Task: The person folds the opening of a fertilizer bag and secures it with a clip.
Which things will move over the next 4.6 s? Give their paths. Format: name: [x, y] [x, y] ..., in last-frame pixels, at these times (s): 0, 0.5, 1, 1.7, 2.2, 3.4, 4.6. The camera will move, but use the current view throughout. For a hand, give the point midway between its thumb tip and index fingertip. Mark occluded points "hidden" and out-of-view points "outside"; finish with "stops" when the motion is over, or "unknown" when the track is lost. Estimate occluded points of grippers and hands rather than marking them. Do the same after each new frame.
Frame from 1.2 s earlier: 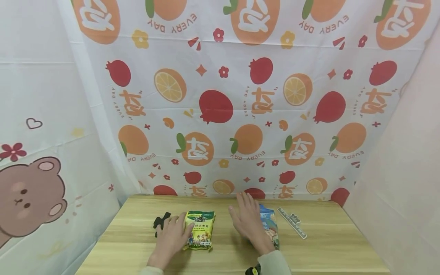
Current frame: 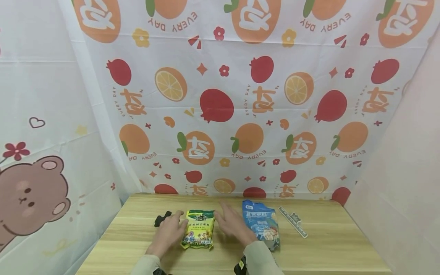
yellow and green fertilizer bag: [199, 228] [199, 228] [199, 228] [199, 228] [200, 226] [201, 221] [203, 219]
left hand: [173, 217] [176, 217] [178, 217] [180, 219] [181, 219] [183, 212] [184, 211]
right hand: [205, 206] [204, 212] [199, 218] [197, 220] [198, 220] [197, 213] [198, 210]

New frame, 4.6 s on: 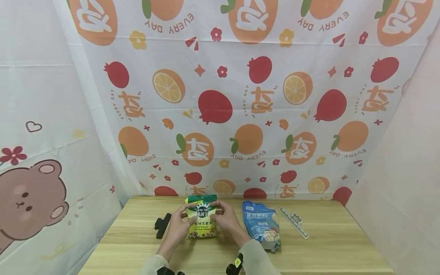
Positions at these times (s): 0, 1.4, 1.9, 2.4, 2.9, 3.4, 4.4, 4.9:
left hand: [184, 213] [185, 212] [185, 214] [185, 214] [186, 216] [186, 219] [185, 223] [185, 225]

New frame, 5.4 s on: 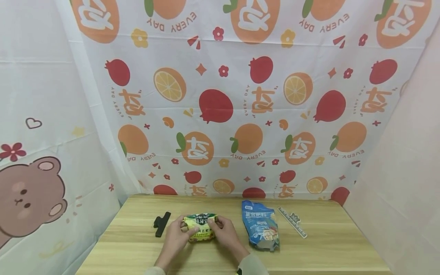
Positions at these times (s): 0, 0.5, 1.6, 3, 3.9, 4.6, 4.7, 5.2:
left hand: [183, 224] [183, 227] [183, 224] [181, 226] [178, 217] [160, 207] [158, 207] [148, 216]
right hand: [196, 222] [196, 222] [198, 212] [200, 219] stops

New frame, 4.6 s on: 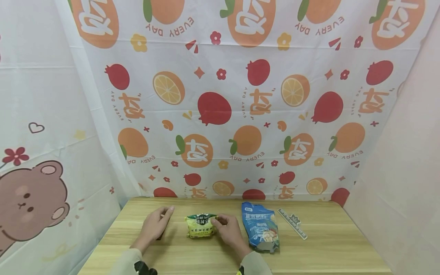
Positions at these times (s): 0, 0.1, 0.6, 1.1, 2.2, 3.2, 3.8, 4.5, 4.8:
black bag clip: [162, 231] [162, 231] [162, 226] [162, 227] [160, 228] [171, 209] [180, 204] [194, 210] [196, 211]
left hand: [160, 209] [158, 209] [148, 218] [146, 225] [149, 227] [158, 213] [165, 207] [180, 213] [183, 213]

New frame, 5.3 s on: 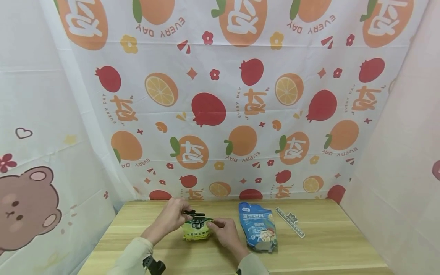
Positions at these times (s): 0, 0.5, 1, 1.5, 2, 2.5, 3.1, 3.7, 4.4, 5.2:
left hand: [180, 217] [179, 219] [184, 220] [186, 220] [180, 220] [173, 225] [169, 225] [168, 225] [168, 225] [175, 223]
right hand: [195, 225] [194, 225] [193, 225] [195, 224] [197, 222] [191, 216] [182, 217] [182, 218] [182, 221] [193, 221]

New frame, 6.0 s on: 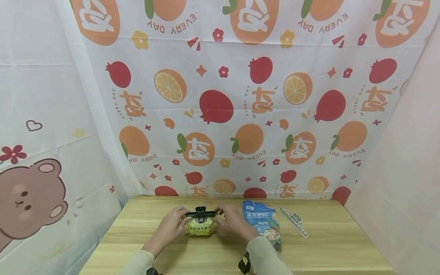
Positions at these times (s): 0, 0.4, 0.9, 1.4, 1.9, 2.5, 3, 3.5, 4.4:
black bag clip: [201, 213] [202, 210] [204, 211] [204, 212] [205, 211] [201, 212] [201, 210] [200, 205] [194, 205]
left hand: [179, 217] [188, 210] [192, 212] [193, 213] [193, 214] [178, 219] [176, 216] [176, 210] [170, 210]
right hand: [200, 217] [202, 216] [202, 216] [204, 216] [204, 215] [203, 213] [201, 220] [198, 228] [191, 231]

